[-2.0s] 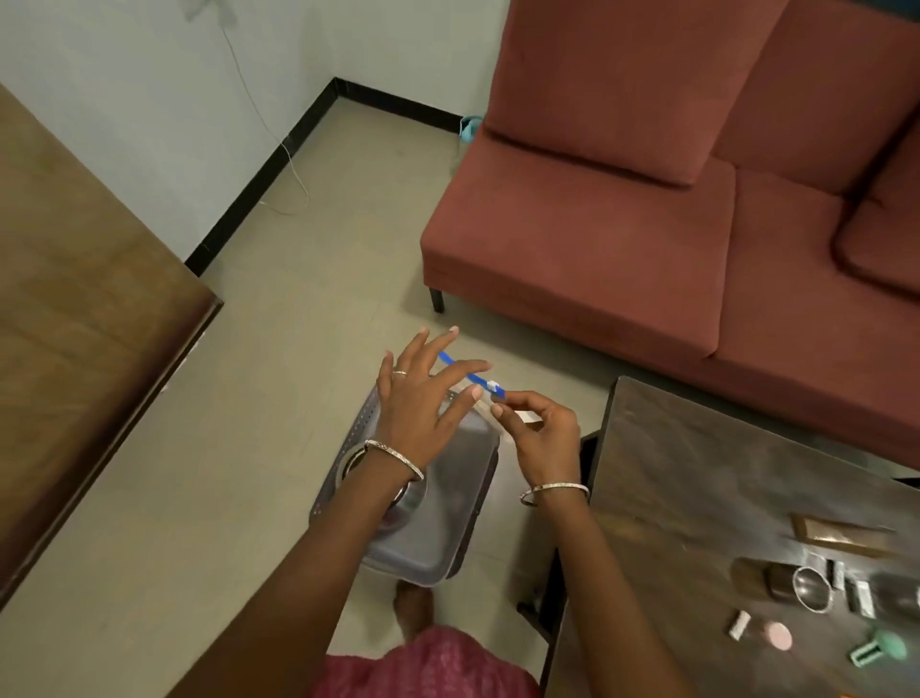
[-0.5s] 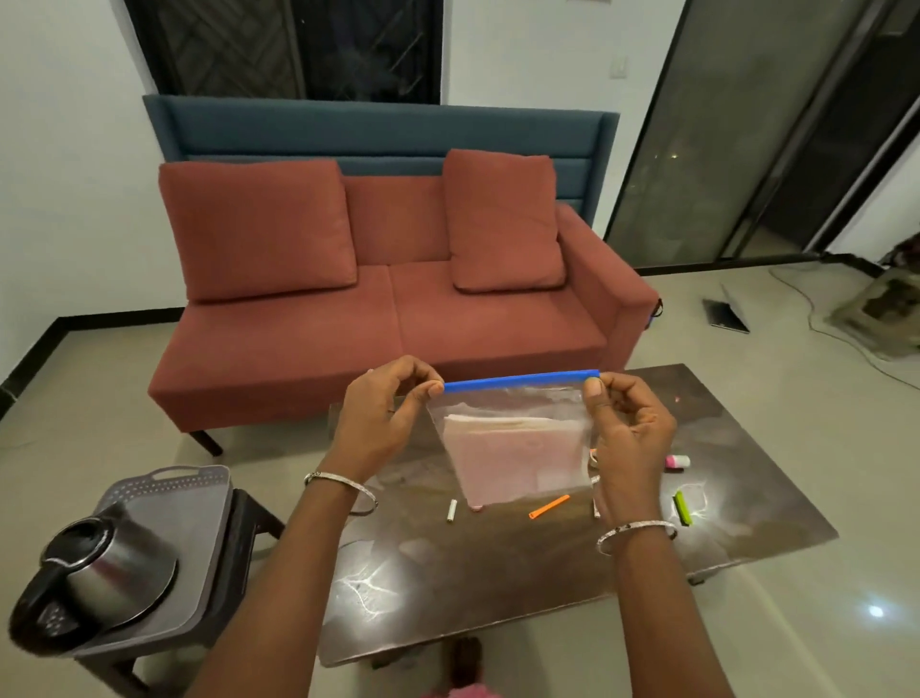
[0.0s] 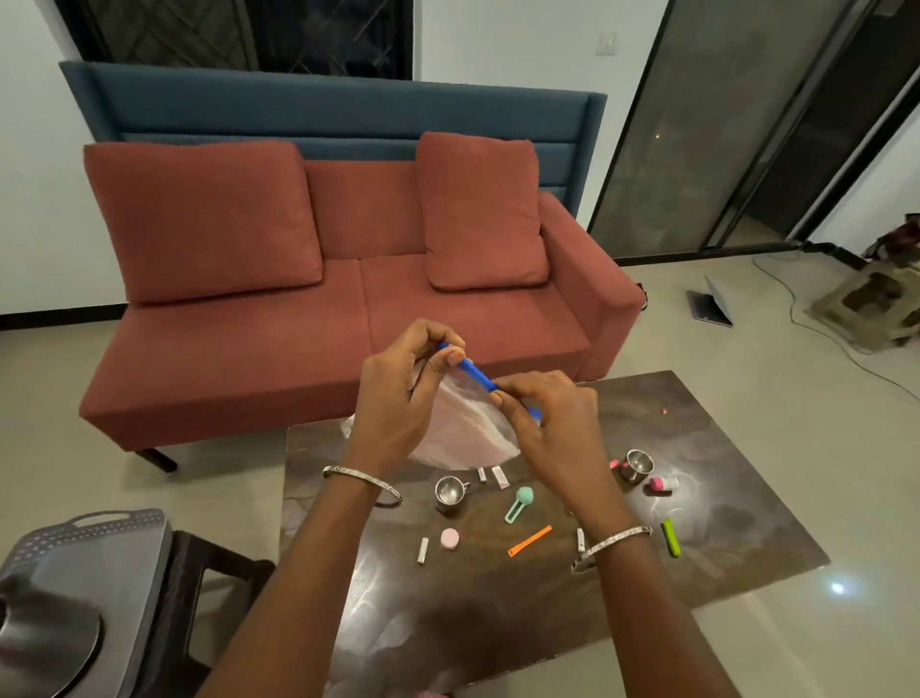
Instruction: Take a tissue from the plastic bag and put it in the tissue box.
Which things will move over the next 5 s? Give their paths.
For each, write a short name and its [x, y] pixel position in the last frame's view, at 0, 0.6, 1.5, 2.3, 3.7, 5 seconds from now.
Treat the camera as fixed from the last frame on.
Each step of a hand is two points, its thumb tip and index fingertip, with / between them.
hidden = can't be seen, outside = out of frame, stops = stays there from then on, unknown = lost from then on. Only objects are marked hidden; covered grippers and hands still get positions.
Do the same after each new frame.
clear zip bag with blue seal: [463, 417] [489, 350] [490, 325] [507, 317] [506, 308] [495, 309]
left hand: [454, 346]/[458, 349] [484, 293]/[484, 315] [460, 273]/[481, 286] [476, 286]/[493, 281] [426, 315]/[453, 330] [424, 316]/[424, 304]
right hand: [494, 391]/[485, 386] [477, 319]/[479, 321] [475, 292]/[466, 300] [489, 291]/[491, 284] [543, 298]/[530, 247] [534, 295]/[533, 295]

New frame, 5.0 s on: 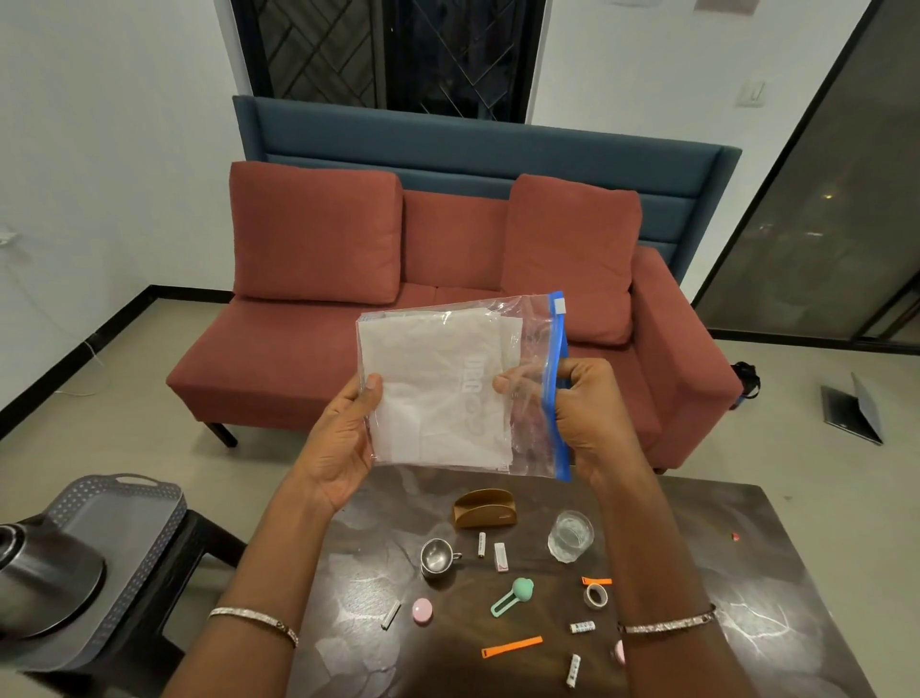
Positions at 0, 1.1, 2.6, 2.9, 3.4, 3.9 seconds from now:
clear zip bag with blue seal: [460, 386] [463, 392] [423, 428] [396, 471] [330, 599] [304, 635]
white tissue: hidden [470, 387] [502, 396] [499, 421] [430, 531] [417, 561]
left hand: [381, 377]/[394, 362] [401, 398]/[414, 388] [381, 443]/[392, 442] [357, 491]/[366, 489] [304, 606]/[308, 618] [285, 648]/[289, 656]
right hand: [498, 382]/[504, 380] [515, 354]/[528, 344] [534, 373]/[515, 368] [545, 396]/[540, 376] [463, 504]/[462, 492] [443, 537]/[437, 536]

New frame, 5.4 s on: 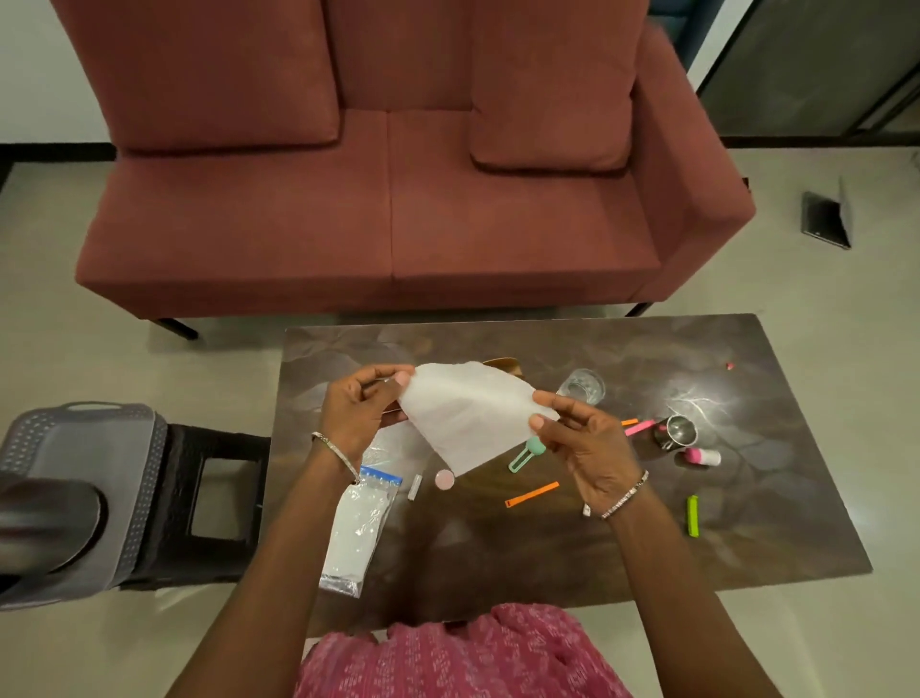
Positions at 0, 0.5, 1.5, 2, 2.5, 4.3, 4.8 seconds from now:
white tissue: [471, 410] [514, 387] [497, 384] [491, 385] [488, 384] [494, 409] [493, 408]
brown wooden tissue holder: [500, 368] [500, 368] [500, 368] [500, 368] [492, 376] [495, 409] [493, 410]
left hand: [405, 376]/[410, 369] [462, 369]/[459, 363] [460, 375]/[449, 382] [453, 382]/[448, 384] [454, 369]/[451, 369] [457, 401]/[453, 402] [453, 396]/[450, 403]
right hand: [535, 421]/[535, 400] [564, 376]/[565, 365] [525, 361]/[526, 363] unknown

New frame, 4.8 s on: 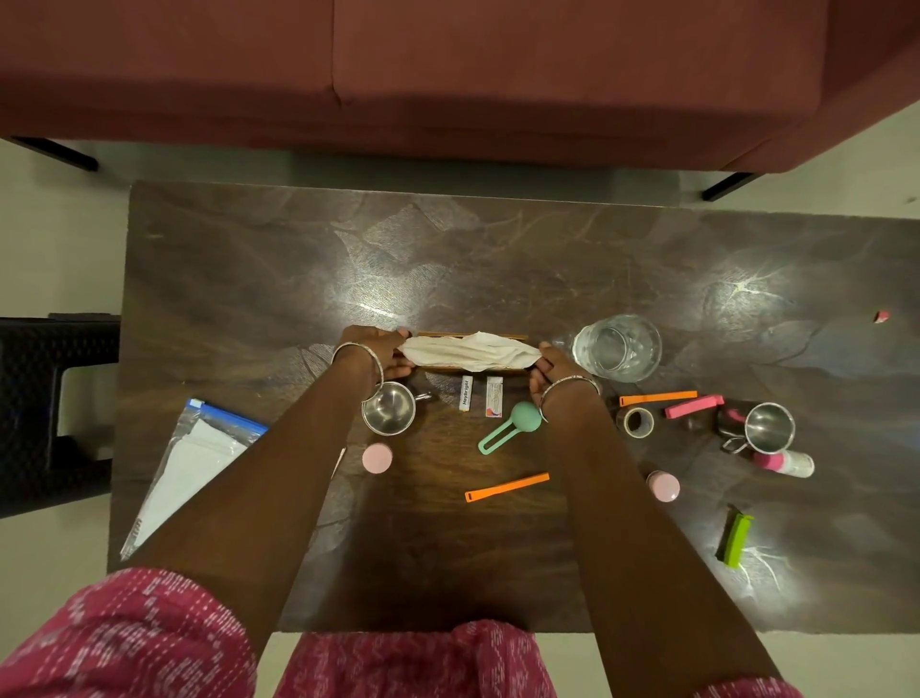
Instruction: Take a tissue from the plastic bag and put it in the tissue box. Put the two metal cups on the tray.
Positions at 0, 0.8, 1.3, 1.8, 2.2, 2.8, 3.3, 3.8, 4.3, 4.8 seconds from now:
small metal cup: [388, 409] [388, 409] [388, 409] [388, 409] [389, 411] [391, 414] [392, 417] [462, 440] [604, 451] [599, 455]
left hand: [405, 329]/[399, 342] [371, 437]/[360, 408] [392, 439]/[385, 378] [411, 450]/[383, 389] [444, 378]/[431, 324] [447, 362]/[442, 320] [418, 462]/[391, 385] [477, 478]/[455, 419] [642, 494]/[607, 431] [638, 497]/[604, 433]
right hand: [537, 347]/[539, 348] [535, 452]/[535, 449] [526, 530]/[525, 533] [479, 442]/[474, 412] [514, 410]/[512, 402] [518, 405]/[520, 370] [503, 490]/[499, 463] [587, 518]/[577, 496] [765, 461]/[799, 437] [735, 449]/[772, 416]

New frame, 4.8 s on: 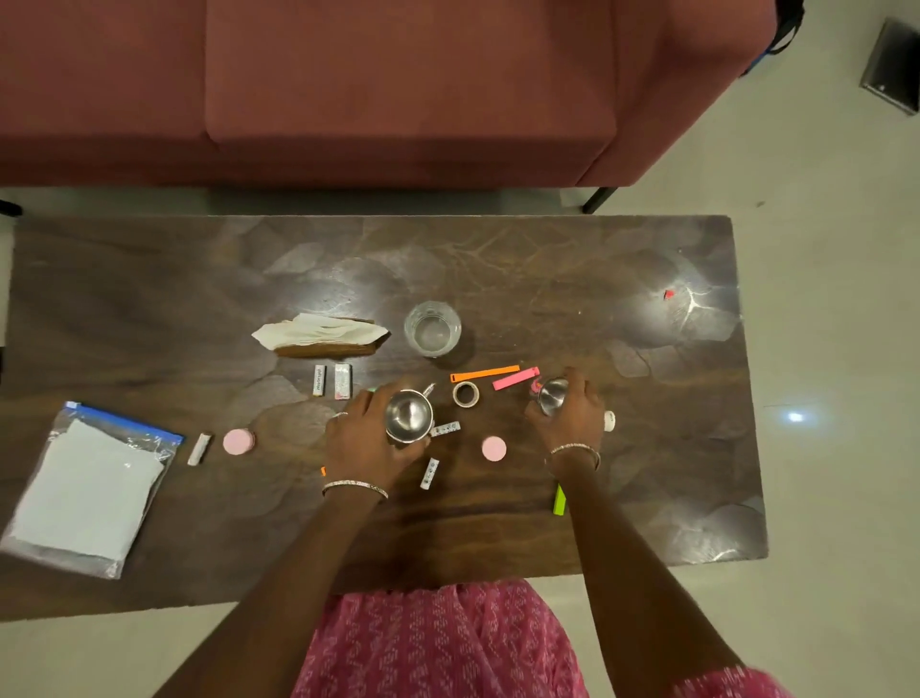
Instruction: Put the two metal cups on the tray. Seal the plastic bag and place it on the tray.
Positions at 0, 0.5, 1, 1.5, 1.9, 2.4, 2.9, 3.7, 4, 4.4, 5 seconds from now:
small metal cup: [408, 416] [247, 522] outside outside outside outside outside outside outside stops
small metal cup: [555, 396] [388, 499] outside outside outside outside outside outside stops
left hand: [427, 443]/[401, 394] [266, 553]/[245, 494] outside outside outside outside outside outside outside outside outside
right hand: [531, 406]/[561, 377] [353, 523]/[387, 475] outside outside outside outside outside outside outside outside outside

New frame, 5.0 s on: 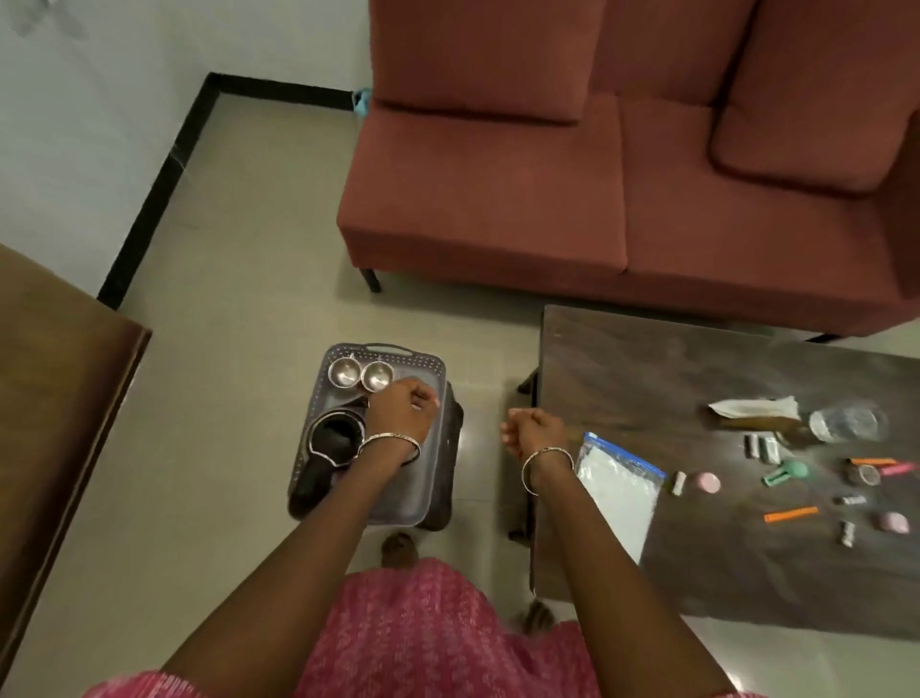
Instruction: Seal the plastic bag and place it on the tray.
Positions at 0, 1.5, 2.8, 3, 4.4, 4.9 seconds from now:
clear zip bag with blue seal: [618, 496] [614, 500] [858, 516] outside outside outside
left hand: [432, 402]/[437, 402] [590, 446]/[587, 445] [856, 483]/[847, 479] outside outside outside
right hand: [514, 419]/[507, 418] [672, 464]/[662, 468] [881, 487]/[869, 470] outside outside outside

